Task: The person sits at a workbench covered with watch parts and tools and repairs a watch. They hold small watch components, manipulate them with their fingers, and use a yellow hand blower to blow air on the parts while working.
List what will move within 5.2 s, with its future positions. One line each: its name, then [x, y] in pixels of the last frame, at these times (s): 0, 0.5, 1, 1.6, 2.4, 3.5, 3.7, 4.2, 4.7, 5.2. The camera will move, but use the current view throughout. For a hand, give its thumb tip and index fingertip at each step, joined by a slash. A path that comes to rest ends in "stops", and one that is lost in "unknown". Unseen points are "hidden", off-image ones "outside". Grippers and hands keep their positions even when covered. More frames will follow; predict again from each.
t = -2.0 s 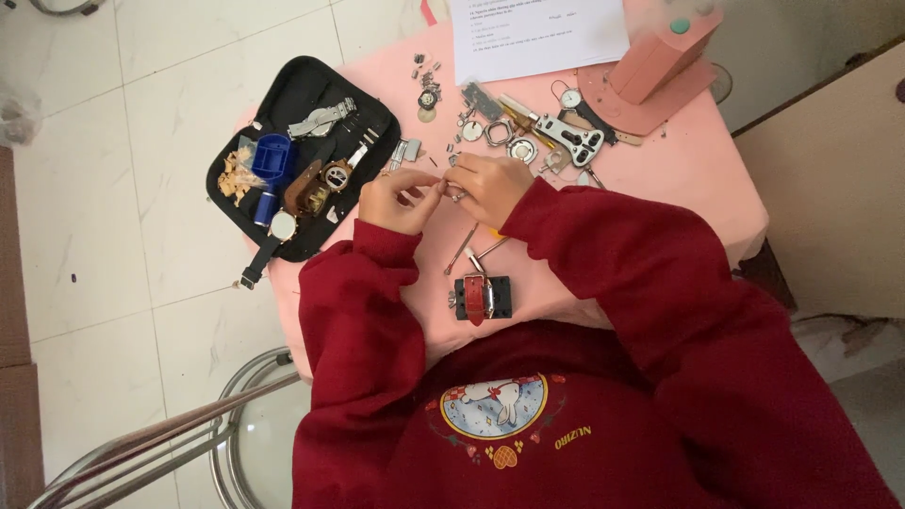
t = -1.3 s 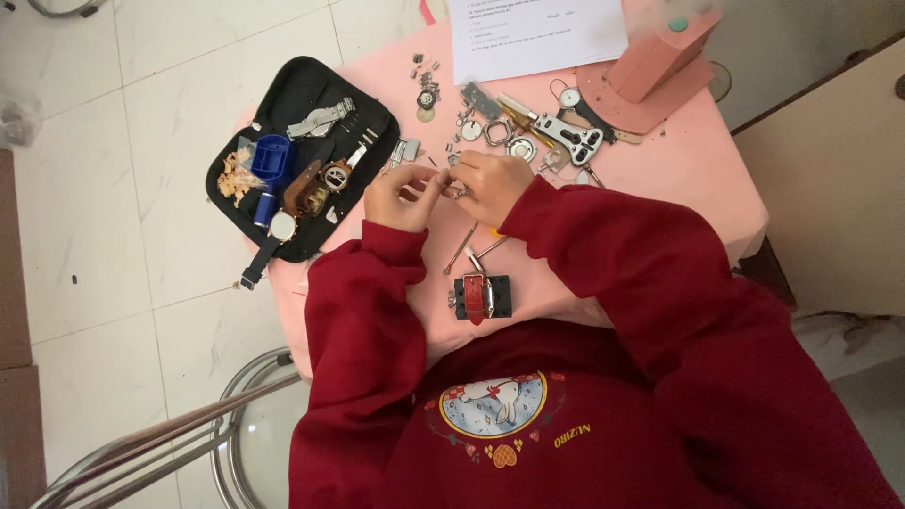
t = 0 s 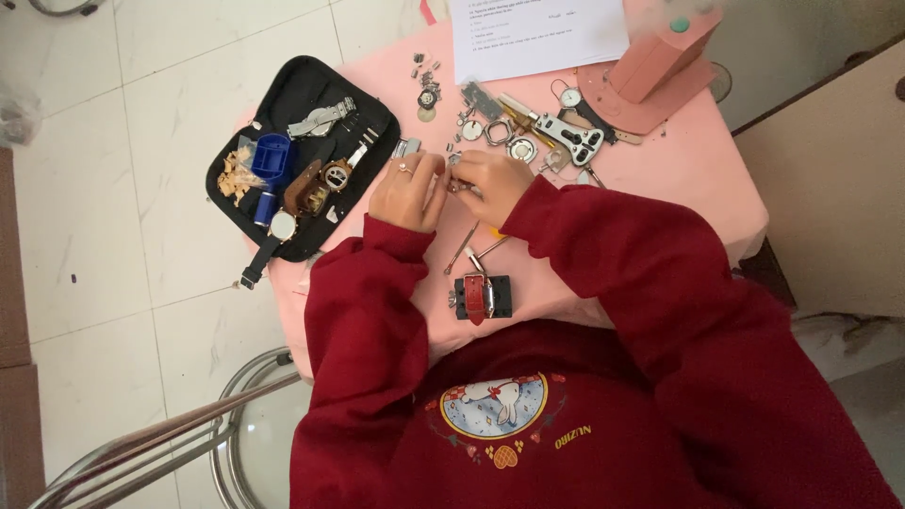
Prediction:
left hand: [445, 178]/[447, 172] [442, 175]/[443, 179] [440, 174]/[441, 178] [441, 176]/[438, 182] [440, 179]/[441, 179] [442, 179]/[445, 174] [443, 181]/[445, 178] [436, 183]/[433, 177] [434, 208]/[432, 185] [435, 209]/[438, 189]

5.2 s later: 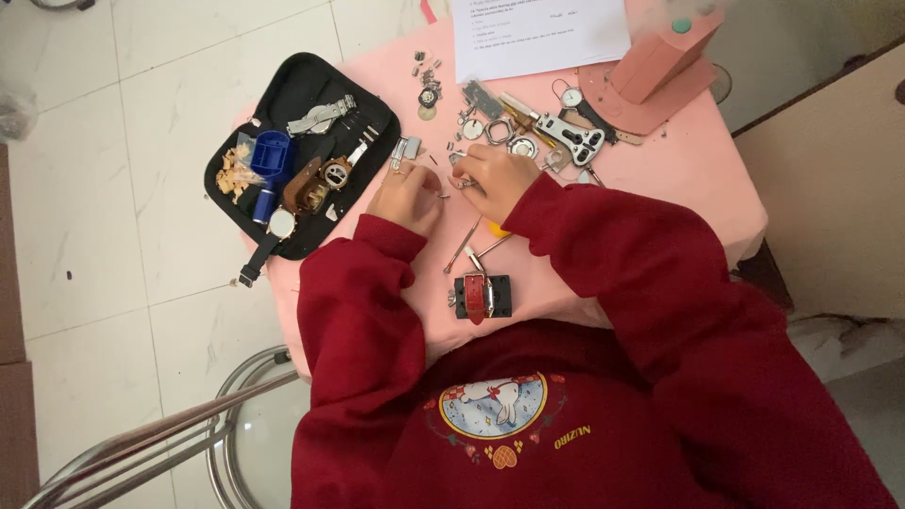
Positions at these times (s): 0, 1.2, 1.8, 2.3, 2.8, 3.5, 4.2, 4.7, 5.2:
small silver metal watch piece: [465, 182] [449, 197] [455, 186] [466, 177] [465, 177] [470, 172] [470, 172] [469, 165] [470, 164]
tiny silver watch link: [443, 197] [441, 199] [444, 187] [444, 177] [444, 175] [452, 186] stops
left hand: [434, 208]/[437, 188] [435, 211]/[435, 193] [432, 202]/[434, 190] [436, 181]/[438, 178] [433, 179]/[438, 177] [453, 192]/[440, 174] [448, 188]/[440, 182] [441, 178]/[434, 170] [444, 187]/[445, 180]
right hand: [460, 186]/[462, 179] [454, 210]/[452, 193] [457, 200]/[457, 189] [459, 188]/[455, 178] [457, 188]/[452, 179] [461, 179]/[460, 172] stops

